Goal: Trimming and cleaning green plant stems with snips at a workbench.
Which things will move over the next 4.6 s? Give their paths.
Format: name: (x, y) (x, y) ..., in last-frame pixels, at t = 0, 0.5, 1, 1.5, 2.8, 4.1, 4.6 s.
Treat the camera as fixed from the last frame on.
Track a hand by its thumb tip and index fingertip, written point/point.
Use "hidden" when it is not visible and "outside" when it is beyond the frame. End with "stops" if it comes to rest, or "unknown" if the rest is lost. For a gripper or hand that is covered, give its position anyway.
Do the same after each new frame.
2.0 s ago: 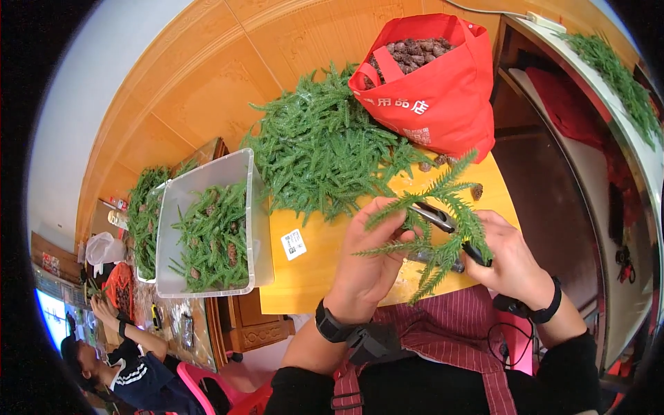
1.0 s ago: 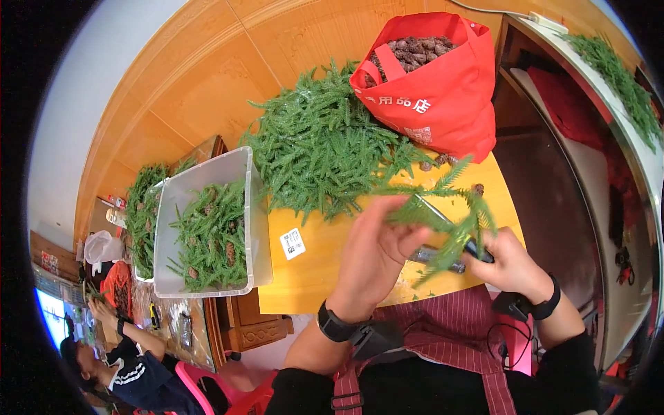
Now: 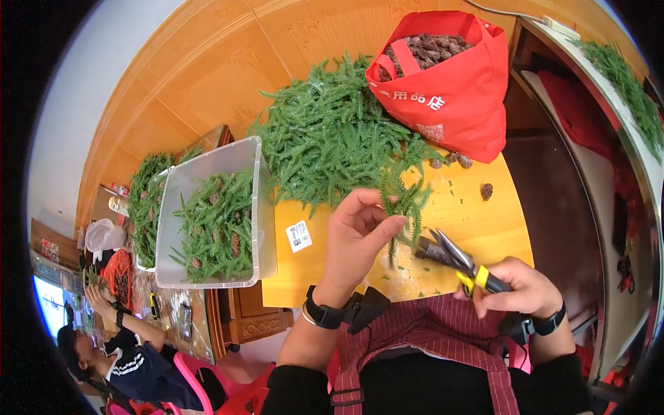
green artificial pine sprig: (404, 207) (414, 228) (410, 225) (406, 219) (399, 236) (429, 235) (428, 238)
yellow and black pliers: (469, 270) (448, 244) (440, 240) (435, 237) (441, 219) (450, 208) (450, 208)
left hand: (402, 220)/(386, 203) (408, 233)/(399, 217) (401, 234)/(395, 223) (401, 233)/(394, 223) (395, 234)/(385, 233) (421, 235)/(420, 221) (418, 244)/(413, 228)
right hand: (482, 302)/(477, 305) (460, 283)/(456, 275) (453, 273)/(454, 269) (446, 274)/(441, 271) (444, 242)/(449, 257) (431, 244)/(430, 212) (436, 242)/(433, 212)

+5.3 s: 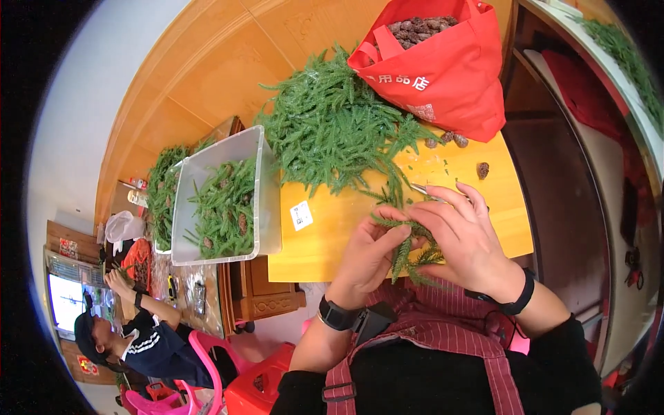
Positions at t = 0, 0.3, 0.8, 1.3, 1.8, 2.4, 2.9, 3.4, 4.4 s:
green artificial pine sprig: (413, 239) (389, 216) (352, 200) (336, 195) (354, 197) (346, 186) (334, 189) stops
small brown pine cone: (482, 170) (482, 170) (482, 170) (482, 170) (482, 170) (482, 170) (488, 170) (476, 172) (414, 197)
thin piece of wire: hidden hidden hidden hidden hidden hidden (399, 220) (396, 224) (401, 205)
left hand: (405, 229)/(402, 217) (396, 222)/(394, 210) (382, 214)/(380, 203) (378, 213)/(378, 203) (385, 215)/(383, 203) (345, 215)/(345, 202) (386, 226)/(390, 209) (384, 223)/(382, 221) (392, 212)/(389, 211)
right hand: (432, 270)/(418, 215) (427, 257)/(411, 204) (410, 243)/(392, 195) (404, 234)/(389, 201) (413, 245)/(393, 195) (503, 195)/(500, 177) (492, 178)/(489, 168) (480, 178)/(478, 167) (424, 202)/(417, 184)

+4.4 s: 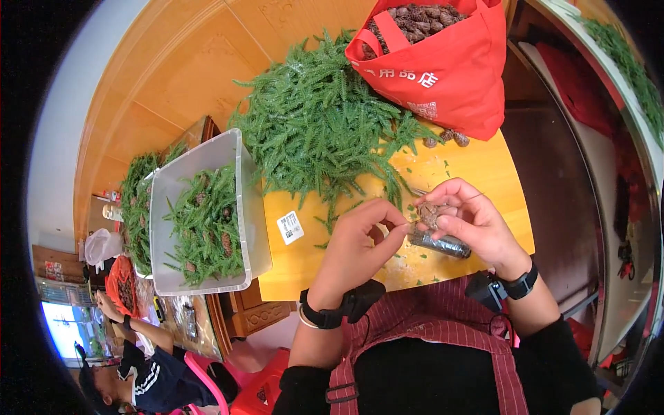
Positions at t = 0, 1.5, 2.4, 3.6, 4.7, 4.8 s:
small brown pine cone: (428, 214) (427, 200) (428, 196) (427, 202) (434, 202) (432, 204)
thin piece of wire: (413, 222) (461, 190) (449, 197) stops
left hand: (404, 230)/(400, 229) (425, 212)/(423, 181) (410, 198)/(417, 173) (407, 198)/(423, 183) (428, 218)/(429, 183) (430, 220)/(428, 188)
right hand: (441, 219)/(432, 199) (449, 194)/(437, 188) (452, 201)/(450, 195) (445, 208)/(444, 199) (450, 208)/(454, 203) (449, 208)/(454, 202)

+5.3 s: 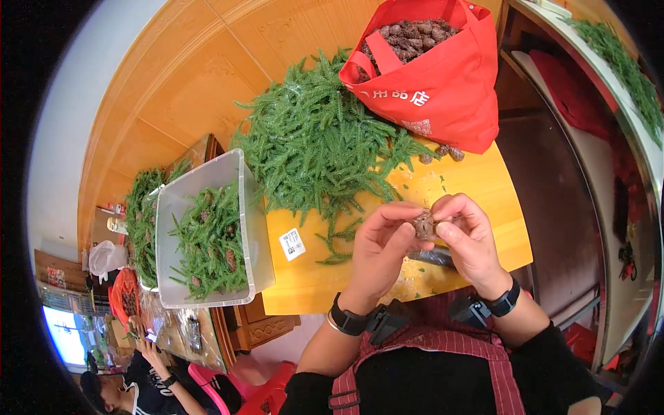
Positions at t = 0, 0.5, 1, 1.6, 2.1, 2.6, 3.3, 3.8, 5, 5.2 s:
small brown pine cone: (423, 225) (422, 225) (425, 230) (426, 227) (428, 230) (428, 239) (426, 242) (428, 249) (432, 277) (431, 265)
thin piece of wire: (438, 221) (437, 222) (439, 227) (440, 225) (439, 226) (444, 231) (433, 235) (420, 240) (431, 266) (431, 254)
left hand: (409, 229)/(415, 212) (406, 226)/(415, 212) (404, 223)/(417, 214) (409, 224)/(417, 212) (406, 221)/(418, 213) (408, 230)/(420, 223) (411, 239)/(421, 227) (420, 245)/(427, 236) (427, 275)/(438, 262) (428, 270)/(438, 256)
right hand: (439, 229)/(439, 219) (441, 228)/(435, 220) (439, 234)/(440, 226) (441, 231)/(439, 223) (441, 235)/(441, 227) (449, 235)/(454, 228) (441, 238)/(450, 233) (444, 246)/(453, 241) (445, 291)/(432, 261) (441, 280)/(434, 251)

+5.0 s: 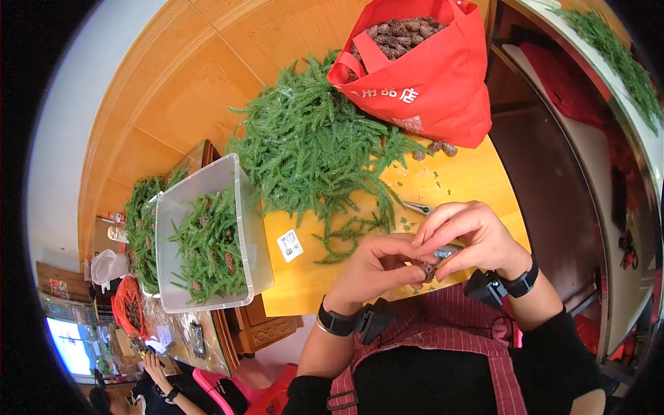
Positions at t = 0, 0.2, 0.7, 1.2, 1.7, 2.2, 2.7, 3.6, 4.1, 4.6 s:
yellow and black pliers: (423, 210) (423, 210) (423, 210) (423, 210) (423, 210) (423, 210) (423, 210) (423, 210) (437, 214) (450, 215)
small brown pine cone: (426, 271) (425, 259) (425, 262) (425, 260) (429, 259) (426, 258) (425, 258) (422, 239) (407, 234) (395, 237)
thin piece of wire: (425, 259) (425, 248) (423, 241) (427, 242) (431, 244) (436, 251) (431, 251) (426, 235) (408, 222) (396, 225)
left hand: (422, 269)/(432, 255) (423, 264)/(433, 250) (420, 261)/(434, 247) (423, 260)/(436, 248) (423, 255)/(434, 247) (420, 255)/(431, 248) (424, 259)/(428, 247) (421, 249)/(416, 235) (397, 236)/(400, 224) (384, 238)/(387, 225)
right hand: (441, 284)/(426, 254) (436, 273)/(427, 244) (447, 250)/(437, 232) (435, 230)/(436, 233) (443, 232)/(451, 231) (440, 264)/(426, 238) (433, 266)/(439, 254) (433, 238)/(436, 232) (454, 235)/(457, 215) (477, 225)/(478, 216)

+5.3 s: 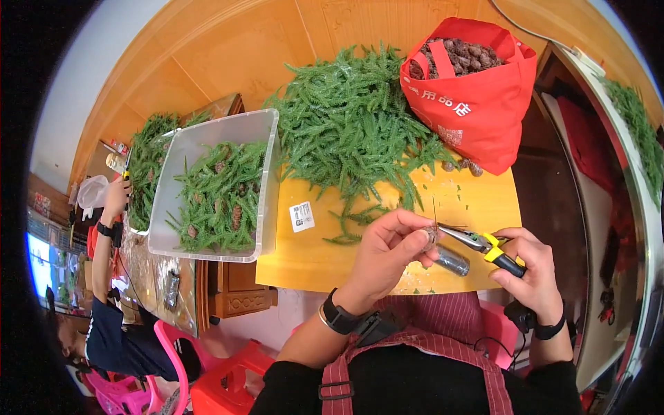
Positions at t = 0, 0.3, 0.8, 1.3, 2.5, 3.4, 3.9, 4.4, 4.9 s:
green artificial pine sprig: (354, 222) (354, 222) (354, 222) (354, 222) (354, 222) (367, 216) (379, 223) (395, 218) (426, 201)
yellow and black pliers: (487, 245) (486, 245) (485, 246) (483, 243) (472, 221) (470, 214) stops
small brown pine cone: (430, 237) (430, 238) (430, 237) (431, 225) (421, 218) (444, 223) (442, 241) (425, 250) (437, 268)
thin piece of wire: (437, 224) (437, 226) (434, 223) (439, 214) (430, 208) (458, 212) hidden hidden hidden
left hand: (421, 233)/(427, 221) (423, 234)/(428, 223) (420, 233)/(422, 226) (424, 224)/(426, 211) (423, 230)/(413, 214) (381, 243)/(369, 230) (368, 218)/(366, 202) (391, 228)/(377, 201) (413, 221)/(403, 194)
right hand: (488, 278)/(509, 262) (485, 280)/(507, 259) (482, 274)/(506, 265) (480, 270)/(502, 261) (480, 243)/(491, 238) (456, 222)/(447, 212) (447, 239)/(437, 225) (427, 256)/(422, 237) (437, 274)/(440, 254)

